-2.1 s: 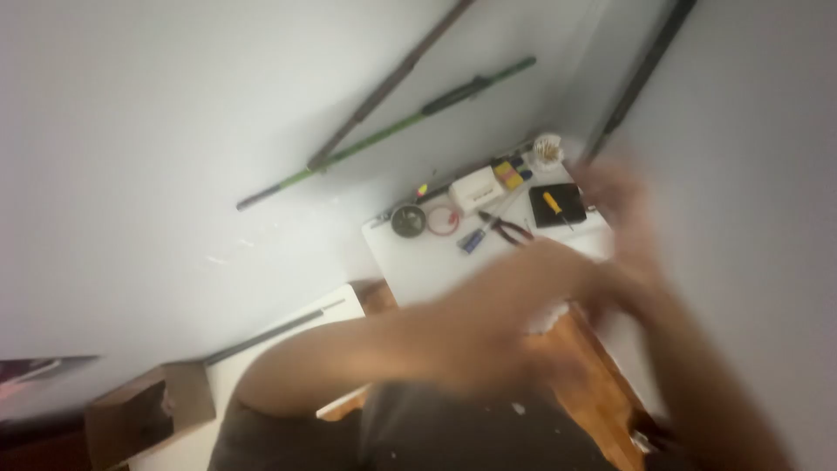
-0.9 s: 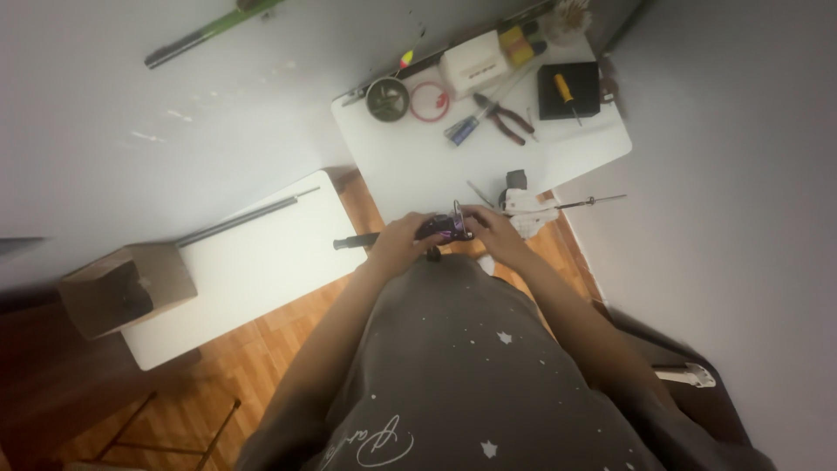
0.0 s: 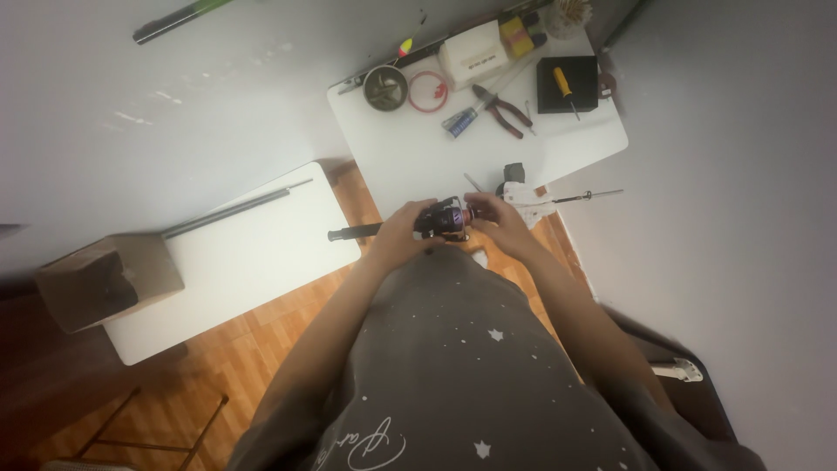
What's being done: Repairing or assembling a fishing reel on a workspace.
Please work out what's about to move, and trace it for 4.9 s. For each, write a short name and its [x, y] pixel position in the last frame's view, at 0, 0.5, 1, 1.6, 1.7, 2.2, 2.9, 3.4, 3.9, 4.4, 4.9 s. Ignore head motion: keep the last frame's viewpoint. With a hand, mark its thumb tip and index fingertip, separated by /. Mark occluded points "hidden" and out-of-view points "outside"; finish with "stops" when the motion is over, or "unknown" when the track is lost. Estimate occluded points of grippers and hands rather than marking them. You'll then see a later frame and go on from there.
left hand: [441, 241]/[434, 199] [439, 242]/[434, 201] [438, 239]/[434, 200] [440, 243]/[436, 203] [441, 243]/[436, 203] [451, 212]/[447, 194] [450, 204]/[449, 195] [451, 221]/[454, 215] [456, 228]/[460, 216] stops
right hand: [473, 222]/[467, 197] [453, 185]/[444, 175] [471, 169]/[466, 156] [467, 180]/[459, 180] [459, 185]/[452, 181] [473, 177]/[458, 168] [471, 197]/[459, 188] [465, 199]/[452, 202] [461, 204]/[459, 213] [488, 178]/[480, 180] [493, 159]/[487, 161]

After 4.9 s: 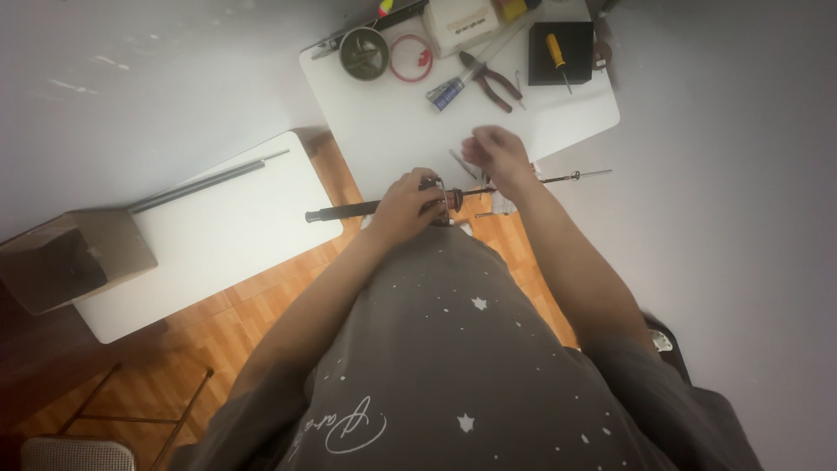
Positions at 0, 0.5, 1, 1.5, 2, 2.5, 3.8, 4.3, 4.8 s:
black and purple fishing reel on rod: [445, 200] [442, 201] [444, 202] [443, 196] [444, 198] [444, 197] [427, 199] stops
left hand: [443, 209]/[445, 199] [440, 201]/[442, 187] [438, 197]/[441, 186] [441, 198]/[442, 185] [442, 199]/[443, 187] [438, 195]/[440, 186] [401, 217]/[401, 194] [397, 201]/[396, 200] [392, 205]/[393, 194]
right hand: [483, 132]/[476, 134] [472, 208]/[470, 212] [455, 200]/[449, 203] [445, 166]/[449, 169] [440, 152]/[441, 157] [468, 204]/[461, 208] [455, 191]/[449, 181] [476, 194]/[457, 184] [422, 235]/[410, 235]

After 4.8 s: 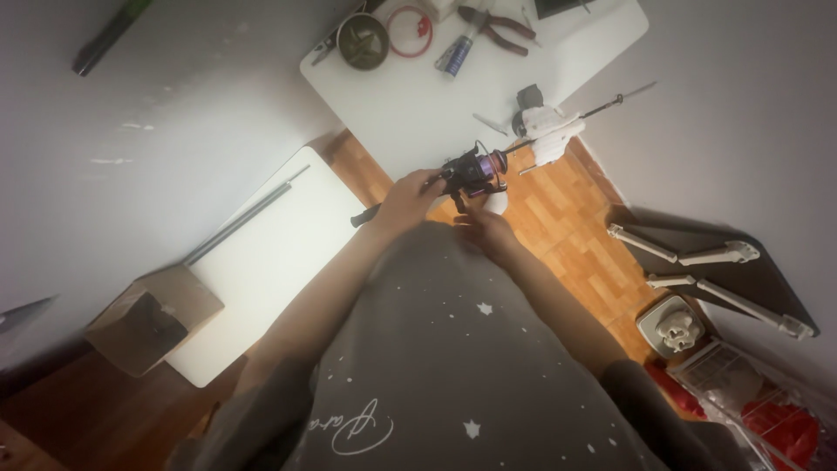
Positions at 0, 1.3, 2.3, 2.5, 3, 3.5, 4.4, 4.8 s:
black and purple fishing reel on rod: [473, 170] [472, 171] [470, 173] [471, 174] [472, 173] [471, 165] [493, 164] [495, 167]
left hand: [440, 184]/[438, 172] [438, 188]/[440, 163] [441, 193]/[440, 167] [441, 192]/[441, 167] [442, 192]/[441, 167] [445, 189]/[444, 165] [403, 187]/[391, 163] [467, 172]/[452, 143]
right hand: [474, 207]/[462, 210] [493, 228]/[501, 218] [430, 254]/[436, 232] [432, 245]/[438, 228] [456, 232]/[453, 220] [513, 190]/[512, 189] [529, 187]/[540, 179] [524, 164]/[518, 150]

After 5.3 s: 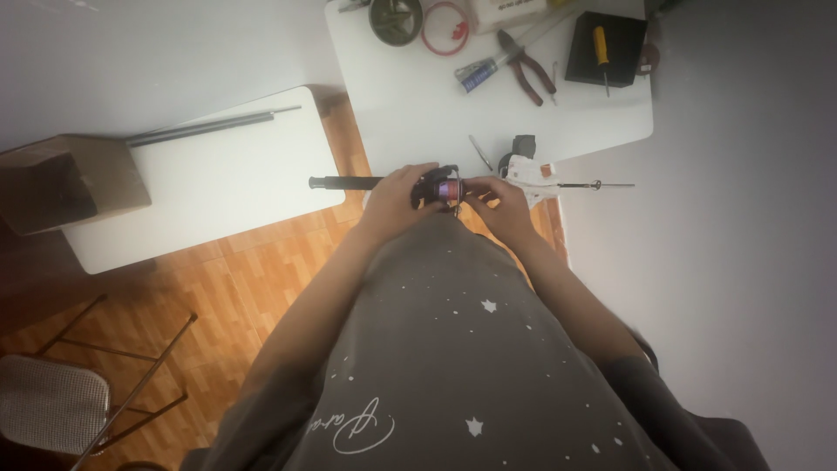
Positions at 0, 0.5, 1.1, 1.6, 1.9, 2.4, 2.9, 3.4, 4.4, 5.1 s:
yellow-handled screwdriver: [602, 52] [602, 52] [602, 52] [602, 52] [602, 52] [602, 52] [602, 52] [602, 52] [615, 29] [382, 172]
left hand: [441, 207]/[435, 165] [438, 211]/[438, 175] [439, 212]/[434, 173] [439, 211]/[434, 175] [438, 211]/[433, 175] [436, 211]/[432, 176] [437, 212]/[434, 178] [438, 211]/[436, 175] [405, 209]/[387, 172] [394, 187]/[397, 150]
right hand: [466, 199]/[466, 185] [467, 202]/[464, 184] [465, 202]/[465, 182] [468, 179]/[467, 203] [472, 189]/[474, 184] [464, 205]/[467, 183] [465, 188]/[469, 202] [471, 177]/[472, 201] [619, 61]/[613, 57] [441, 191]/[437, 180]

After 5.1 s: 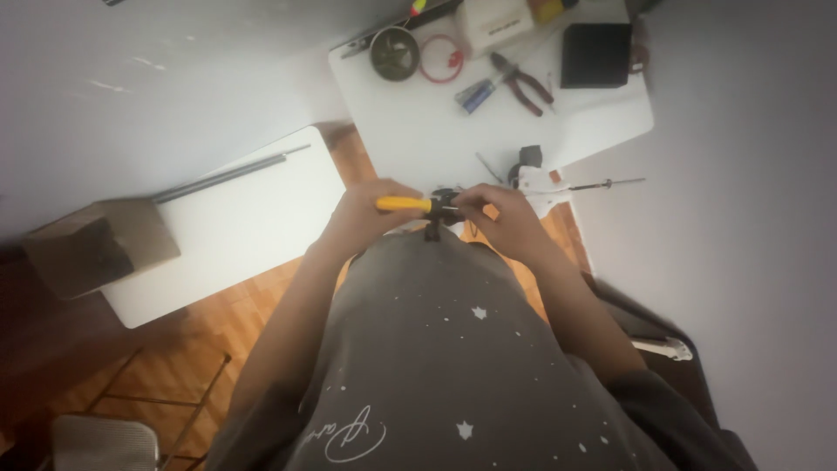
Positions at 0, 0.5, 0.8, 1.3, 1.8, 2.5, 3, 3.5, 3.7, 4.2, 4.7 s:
black and purple fishing reel on rod: [445, 205] [425, 221] stops
yellow-handled screwdriver: [413, 204] [336, 224] [340, 228] [338, 227] [339, 227] [339, 229] [341, 230] [344, 229] [344, 230] [346, 230] [337, 233]
left hand: [417, 213]/[416, 179] [350, 230]/[347, 220] [355, 238]/[353, 225] [356, 237]/[356, 225] [358, 236]/[360, 224] [359, 234]/[360, 222] [357, 230]/[361, 225] [352, 216]/[360, 222] [354, 219]/[364, 223] [358, 224]/[363, 227] [359, 240]/[359, 233]
right hand: [461, 212]/[456, 202] [421, 231]/[416, 215] stops

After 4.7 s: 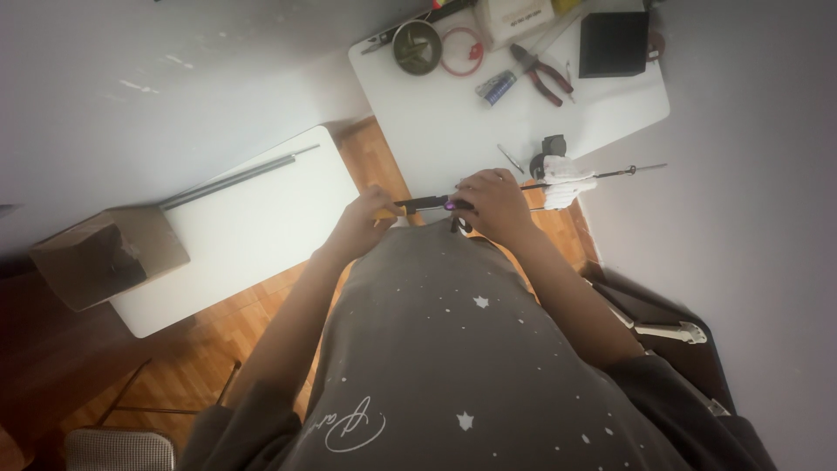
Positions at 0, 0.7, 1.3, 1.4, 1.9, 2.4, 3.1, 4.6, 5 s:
left hand: [395, 223]/[396, 216] [396, 212]/[394, 214] [396, 220]/[403, 210] [400, 215]/[400, 216] [401, 211]/[403, 205] [401, 205]/[397, 197] [405, 208]/[400, 202] [410, 219]/[400, 204] [405, 216]/[400, 212]

